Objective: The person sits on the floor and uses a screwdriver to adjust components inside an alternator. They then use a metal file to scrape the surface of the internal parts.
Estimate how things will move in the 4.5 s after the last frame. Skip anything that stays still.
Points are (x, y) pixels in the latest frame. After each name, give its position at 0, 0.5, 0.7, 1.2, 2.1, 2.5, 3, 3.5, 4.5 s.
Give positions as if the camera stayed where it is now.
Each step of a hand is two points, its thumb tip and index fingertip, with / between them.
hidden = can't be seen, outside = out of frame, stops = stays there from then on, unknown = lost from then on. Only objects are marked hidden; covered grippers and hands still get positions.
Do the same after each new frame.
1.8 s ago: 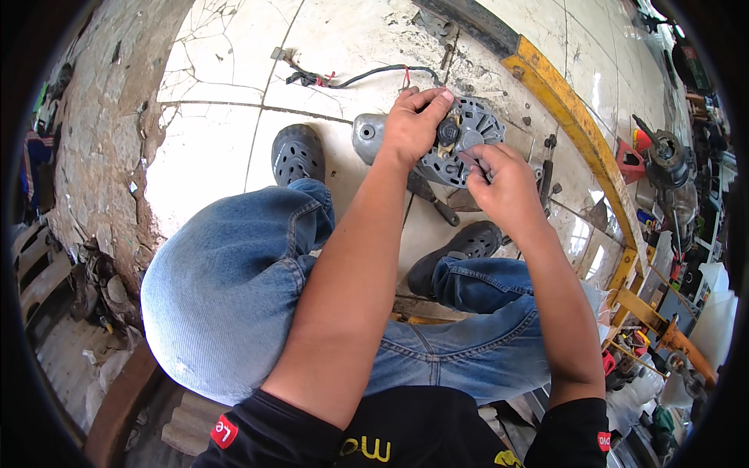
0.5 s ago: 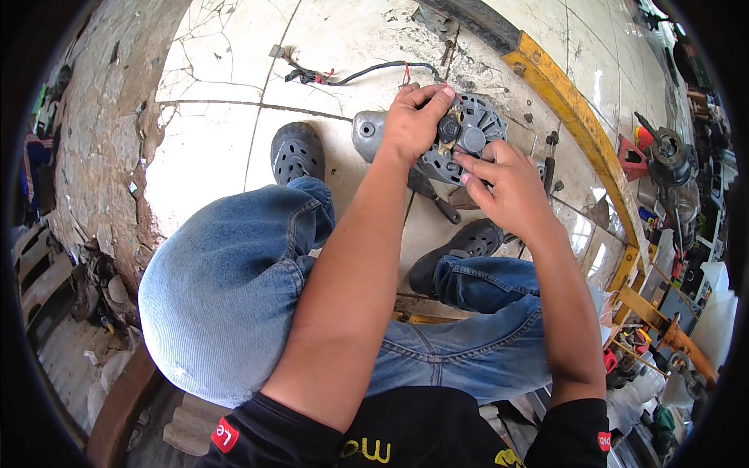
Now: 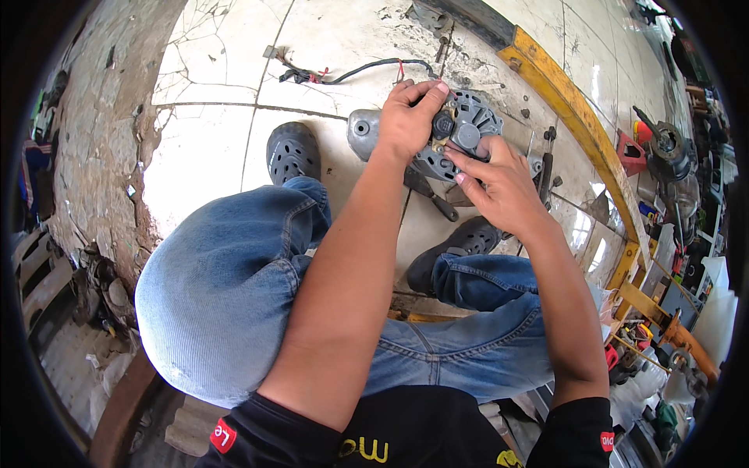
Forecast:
thin flat metal file: (468, 152) (469, 153) (468, 155) (469, 152) (467, 151) (466, 151) (477, 161) (496, 167) (461, 155)
right hand: (465, 180)/(451, 158) (467, 181)/(453, 161) (471, 181)/(456, 162) (461, 180)/(450, 160) (462, 178)/(453, 159) (461, 176)/(453, 157) (471, 179)/(464, 164) (476, 162)/(469, 151) (459, 161)/(457, 152)

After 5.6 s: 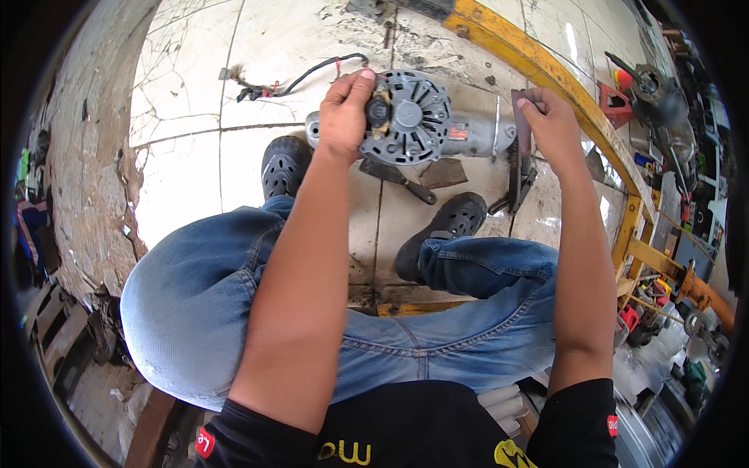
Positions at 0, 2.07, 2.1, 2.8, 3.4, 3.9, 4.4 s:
thin flat metal file: (521, 121) (521, 138) stops
wide scraper with dark handle: (398, 179) (378, 211) (378, 217) (501, 133) (421, 135) (411, 130) (411, 126)
right hand: (518, 103)/(518, 100) (390, 234)/(395, 224) (393, 241)/(396, 231) (520, 159)/(522, 146) (448, 141)/(442, 113) (441, 139)/(428, 108) (445, 137)/(431, 105)

